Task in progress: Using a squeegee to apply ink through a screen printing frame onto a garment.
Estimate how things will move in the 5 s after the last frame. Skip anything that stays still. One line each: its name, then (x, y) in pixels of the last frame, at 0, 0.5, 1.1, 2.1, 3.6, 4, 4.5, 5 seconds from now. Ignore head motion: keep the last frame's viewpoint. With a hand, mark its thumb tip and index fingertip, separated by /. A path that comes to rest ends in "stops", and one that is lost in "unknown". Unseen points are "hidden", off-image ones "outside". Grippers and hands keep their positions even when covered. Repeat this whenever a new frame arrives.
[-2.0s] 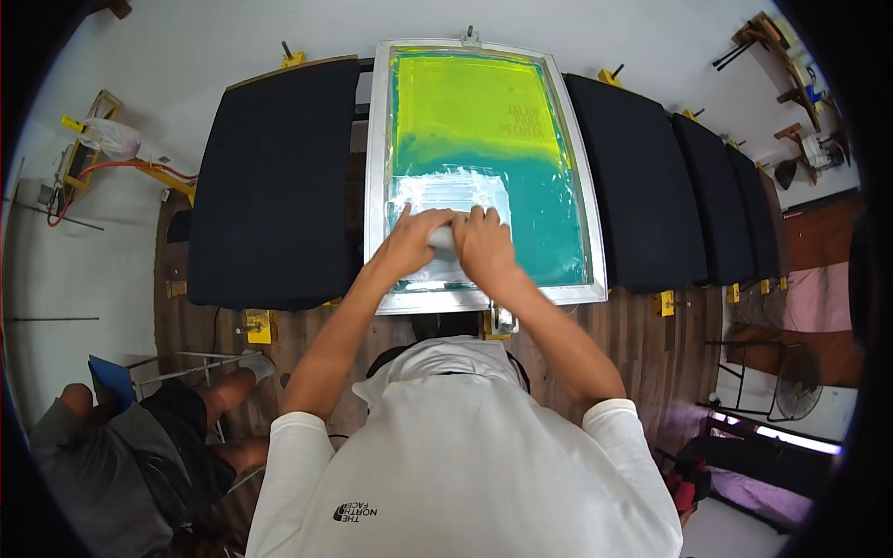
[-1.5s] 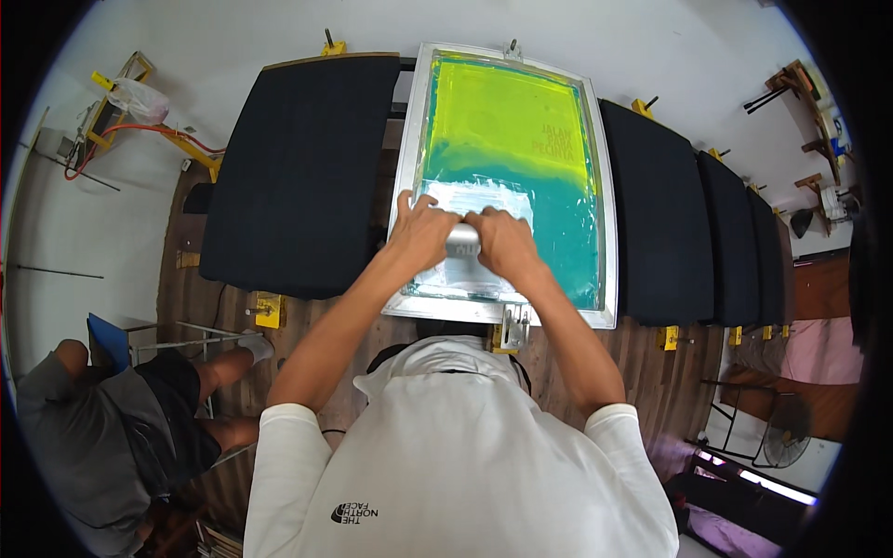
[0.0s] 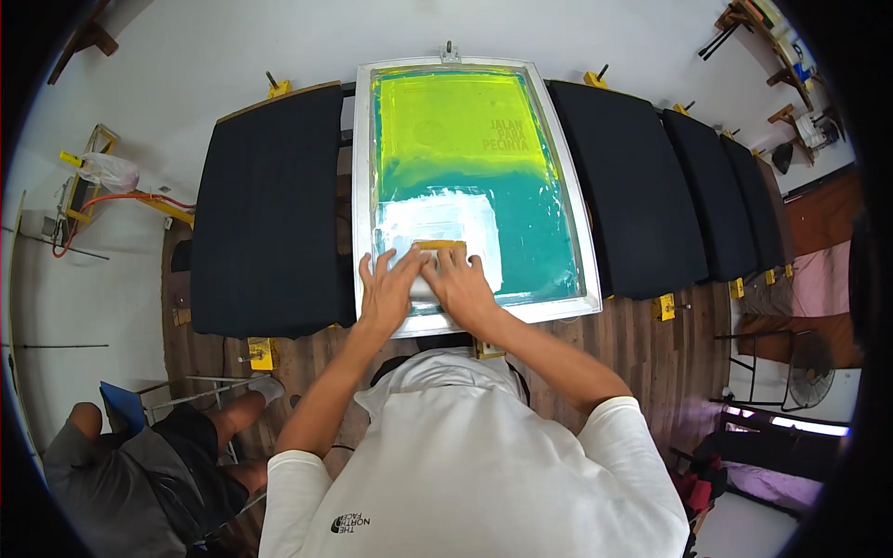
aluminium-handled squeegee with yellow blade: (437, 268) (434, 261) (451, 258) (465, 283) (459, 275) (450, 261) (447, 270) (441, 220)
left hand: (403, 291)/(423, 256) (414, 269)/(423, 243) (419, 266)/(434, 244) (432, 285)/(446, 275) (433, 306)/(459, 278) (418, 289)/(436, 261) (417, 302)/(434, 268) (408, 234)/(426, 220)
right hand: (442, 279)/(429, 259) (459, 278)/(433, 251) (473, 265)/(448, 244) (492, 296)/(476, 275) (488, 305)/(467, 268) (465, 275)/(453, 249) (465, 280)/(453, 260) (466, 226)/(445, 218)

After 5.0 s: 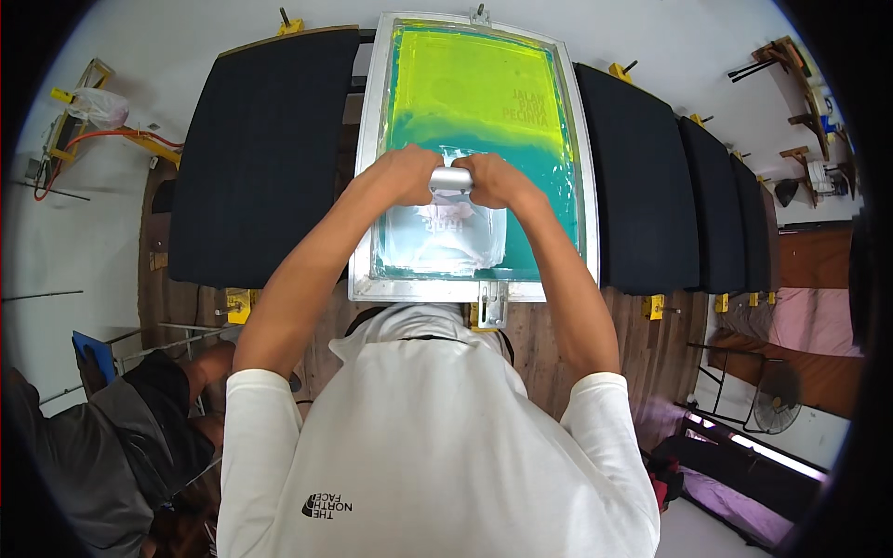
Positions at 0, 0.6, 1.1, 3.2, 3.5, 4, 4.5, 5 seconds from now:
aluminium-handled squeegee with yellow blade: (449, 183) (443, 260) (433, 209) (454, 217) (443, 288) (435, 227) (432, 215) (431, 286)
left hand: (412, 193)/(433, 181) (414, 266)/(435, 243) (410, 212)/(430, 195) (427, 223)/(441, 210) (415, 302)/(435, 274) (410, 234)/(431, 213) (410, 219)/(431, 200) (404, 300)/(431, 263)
right hand: (474, 193)/(453, 181) (470, 280)/(453, 250) (460, 218)/(446, 201) (474, 232)/(457, 204) (467, 302)/(450, 271) (456, 238)/(449, 217) (456, 225)/(448, 207) (458, 295)/(446, 270)

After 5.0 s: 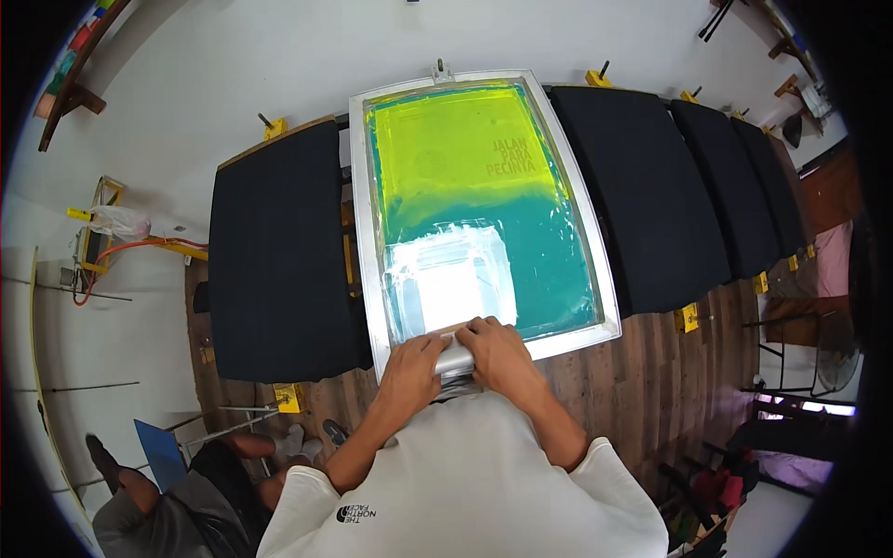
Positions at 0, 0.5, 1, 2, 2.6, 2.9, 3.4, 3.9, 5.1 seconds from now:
aluminium-handled squeegee with yellow blade: (452, 356) (448, 308) (443, 281) (446, 285) (450, 316) (446, 286) (446, 291) (446, 296) (449, 309)
left hand: (429, 373)/(447, 336) (425, 328)/(440, 296) (420, 292)/(434, 262) (421, 299)/(435, 268) (430, 335)/(438, 301) (420, 300)/(432, 271) (421, 315)/(437, 278) (423, 321)/(439, 282) (422, 334)/(438, 299)
right hand: (479, 358)/(464, 338) (471, 322)/(457, 295) (467, 284)/(453, 268) (471, 291)/(456, 272) (470, 322)/(456, 305) (466, 296)/(448, 273) (462, 297)/(450, 281) (464, 301)/(452, 286) (464, 315)/(455, 301)

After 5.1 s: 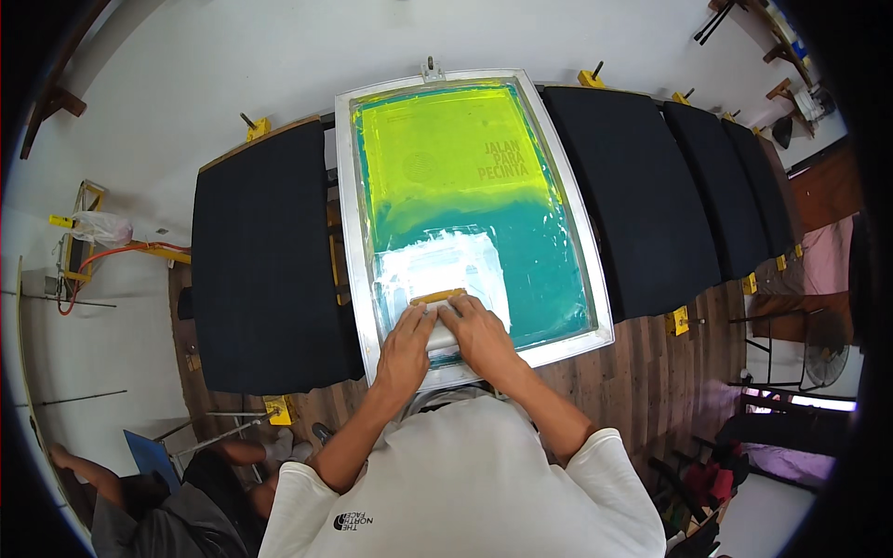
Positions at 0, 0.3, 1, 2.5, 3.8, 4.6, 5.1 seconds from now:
aluminium-handled squeegee with yellow blade: (441, 321) (442, 320) (443, 329) (448, 353) (452, 354) (453, 346) (431, 262)
left hand: (414, 345)/(430, 310) (416, 344)/(430, 309) (417, 351)/(433, 319) (421, 375)/(438, 340) (430, 372)/(444, 338) (428, 370)/(443, 337) (409, 274)/(422, 259)
right hand: (457, 327)/(447, 312) (458, 325)/(447, 313) (459, 336)/(448, 320) (469, 359)/(453, 342) (477, 358)/(457, 343) (481, 366)/(458, 338) (455, 268)/(441, 252)

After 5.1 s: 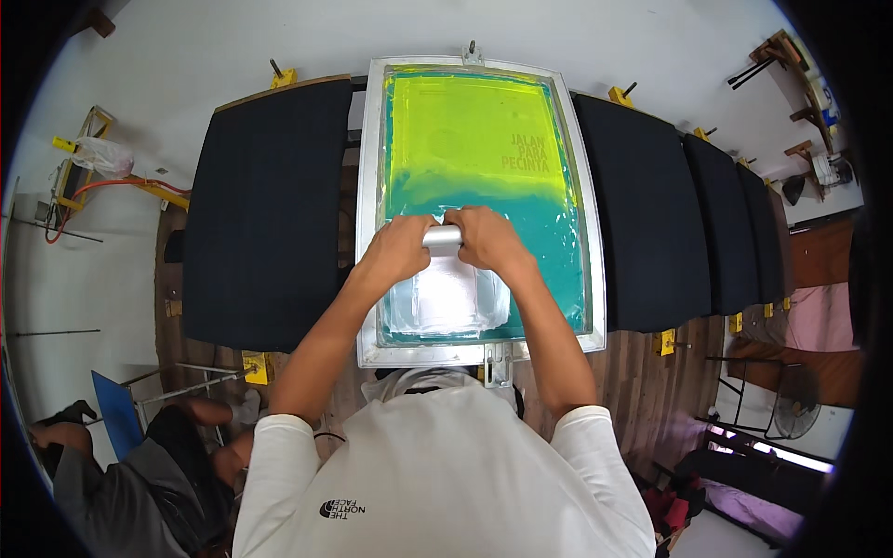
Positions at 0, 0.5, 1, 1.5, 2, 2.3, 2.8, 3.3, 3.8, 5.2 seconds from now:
aluminium-handled squeegee with yellow blade: (442, 237) (451, 317) (458, 252) (455, 313) (448, 242) (449, 277) (450, 324) (451, 275) (453, 317) (450, 321)
left hand: (419, 245)/(433, 233) (421, 336)/(438, 310) (432, 259)/(442, 248) (431, 324)/(443, 302) (419, 249)/(438, 235) (419, 283)/(437, 265) (420, 333)/(442, 307) (426, 281)/(443, 263) (423, 326)/(442, 304) (415, 339)/(439, 311)
right hand: (464, 248)/(452, 230) (473, 335)/(461, 304) (482, 261)/(466, 243) (476, 324)/(460, 300) (472, 250)/(460, 235) (467, 285)/(462, 265) (472, 336)/(463, 312) (475, 280)/(464, 262) (473, 327)/(461, 304) (473, 339)/(461, 311)

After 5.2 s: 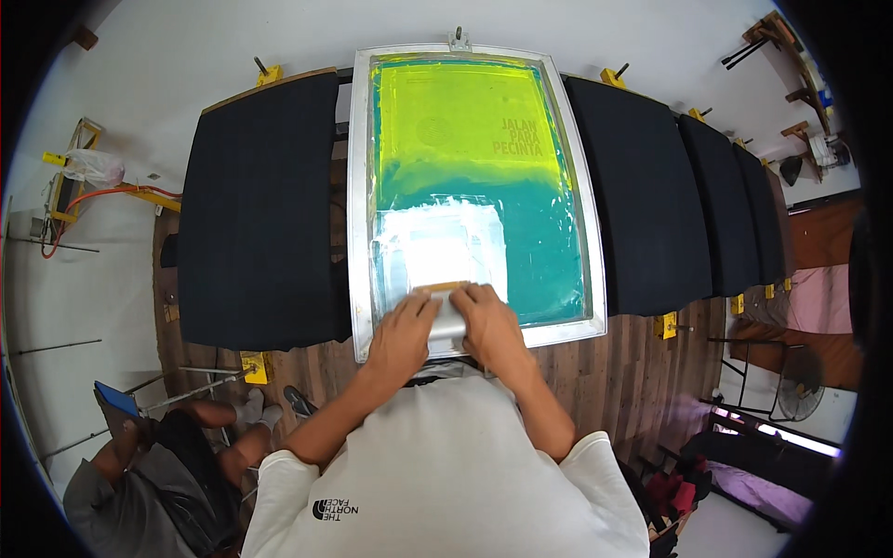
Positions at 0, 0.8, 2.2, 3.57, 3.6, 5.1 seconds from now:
aluminium-handled squeegee with yellow blade: (446, 311) (439, 272) (440, 274) (438, 317) (438, 318) (438, 287)
left hand: (412, 331)/(436, 301) (408, 284)/(432, 258) (414, 284)/(431, 269) (411, 323)/(433, 300) (412, 323)/(433, 301) (421, 310)/(435, 275)
right hand: (471, 328)/(457, 301) (464, 286)/(452, 261) (469, 283)/(456, 263) (460, 323)/(455, 303) (460, 324)/(455, 304) (461, 313)/(442, 277)

